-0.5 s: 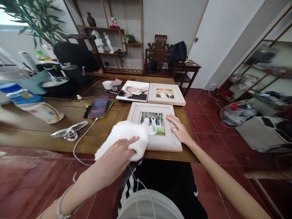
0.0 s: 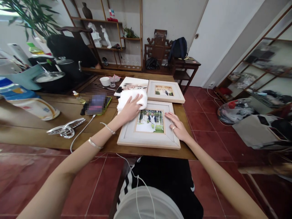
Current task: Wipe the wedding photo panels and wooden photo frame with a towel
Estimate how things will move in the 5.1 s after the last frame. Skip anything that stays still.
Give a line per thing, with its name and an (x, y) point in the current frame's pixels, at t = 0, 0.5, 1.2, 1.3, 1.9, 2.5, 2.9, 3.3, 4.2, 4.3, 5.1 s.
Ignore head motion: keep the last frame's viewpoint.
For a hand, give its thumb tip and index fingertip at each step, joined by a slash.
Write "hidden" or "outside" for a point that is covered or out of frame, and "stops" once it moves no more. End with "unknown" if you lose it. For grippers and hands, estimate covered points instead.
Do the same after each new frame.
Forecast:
white towel: (132, 102) (125, 136) (138, 104) (137, 107) (133, 131) (140, 112) (141, 138) (147, 104) (146, 124) (146, 118) (148, 133)
left hand: (137, 110)/(140, 109) (135, 150)/(138, 150) (145, 112)/(148, 111) (145, 116)/(148, 116) (140, 143)/(147, 140) (145, 120)/(151, 120) (149, 154)/(155, 149) (152, 114)/(158, 112) (154, 134)/(159, 131) (153, 124)/(158, 121) (157, 150)/(160, 145)

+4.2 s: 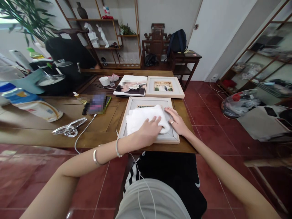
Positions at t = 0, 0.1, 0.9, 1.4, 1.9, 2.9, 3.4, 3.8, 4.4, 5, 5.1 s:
white towel: (146, 120) (146, 114) (148, 129) (147, 103) (144, 103) (129, 102) (120, 134) (129, 105) (127, 135) (135, 101) (135, 104)
left hand: (155, 130)/(159, 127) (153, 120)/(158, 117) (158, 145)/(160, 140) (155, 109)/(161, 107) (145, 110)/(151, 111) (134, 109)/(138, 110) (119, 148)/(130, 149) (134, 114)/(138, 112) (131, 153)/(141, 149) (142, 109)/(145, 108) (142, 113)/(146, 111)

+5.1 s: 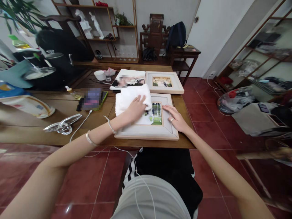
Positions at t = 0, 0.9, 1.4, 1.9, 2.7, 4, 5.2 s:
white towel: (133, 100) (145, 99) (144, 126) (149, 100) (136, 126) (126, 93) (126, 108)
left hand: (141, 109)/(144, 108) (153, 109)/(157, 106) (154, 141)/(158, 135) (158, 111)/(160, 108) (146, 141)/(148, 139) (136, 101)/(135, 101) (132, 120)/(132, 122)
right hand: (170, 118)/(162, 107) (168, 117)/(162, 108) (169, 117)/(162, 105) (168, 112)/(166, 101) (167, 115)/(162, 104) (169, 116)/(162, 105) (169, 116)/(162, 105)

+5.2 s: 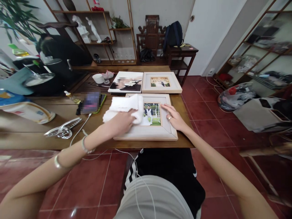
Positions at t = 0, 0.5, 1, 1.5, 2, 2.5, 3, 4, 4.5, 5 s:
white towel: (124, 109) (125, 109) (127, 113) (126, 122) (129, 97) (125, 132) (130, 99) (140, 101) (142, 120) (144, 110)
left hand: (130, 121)/(131, 123) (132, 120)/(134, 121) (134, 127)/(136, 127) (137, 134)/(137, 134) (140, 106)/(140, 105) (136, 149)/(139, 146) (143, 106)/(143, 104) (153, 112)/(154, 107) (151, 135)/(154, 131) (156, 122)/(158, 118)

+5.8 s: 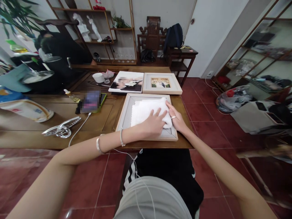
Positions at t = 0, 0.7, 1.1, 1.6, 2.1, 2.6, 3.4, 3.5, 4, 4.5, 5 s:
white towel: (151, 114) (143, 124) (113, 124) (136, 88) (152, 97) (139, 95) (121, 98) (121, 99) (120, 95) (121, 93) (121, 98)
left hand: (161, 128)/(162, 126) (154, 138)/(154, 137) (123, 137)/(124, 140) (141, 100)/(147, 101) (157, 105)/(160, 106) (144, 106)/(148, 106) (127, 108)/(131, 108) (127, 107)/(131, 107) (124, 102)/(130, 103) (121, 104)/(127, 105) (131, 106)/(131, 106)
right hand: (169, 108)/(164, 102) (167, 115)/(161, 106) (168, 117)/(161, 106) (167, 118)/(160, 107) (166, 118)/(159, 109) (167, 119)/(159, 109) stops

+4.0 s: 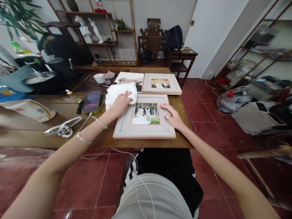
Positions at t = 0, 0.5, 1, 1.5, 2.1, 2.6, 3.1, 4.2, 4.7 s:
white towel: (121, 96) (121, 93) (121, 98) (114, 129) (123, 97) (123, 118) (125, 111) (127, 119) (134, 96)
left hand: (124, 103)/(130, 103) (121, 105)/(127, 105) (131, 107)/(131, 106) (127, 140)/(127, 142) (135, 104)/(133, 103) (135, 128)/(134, 130) (139, 120)/(136, 121) (144, 126)/(141, 126) (147, 103)/(145, 101)

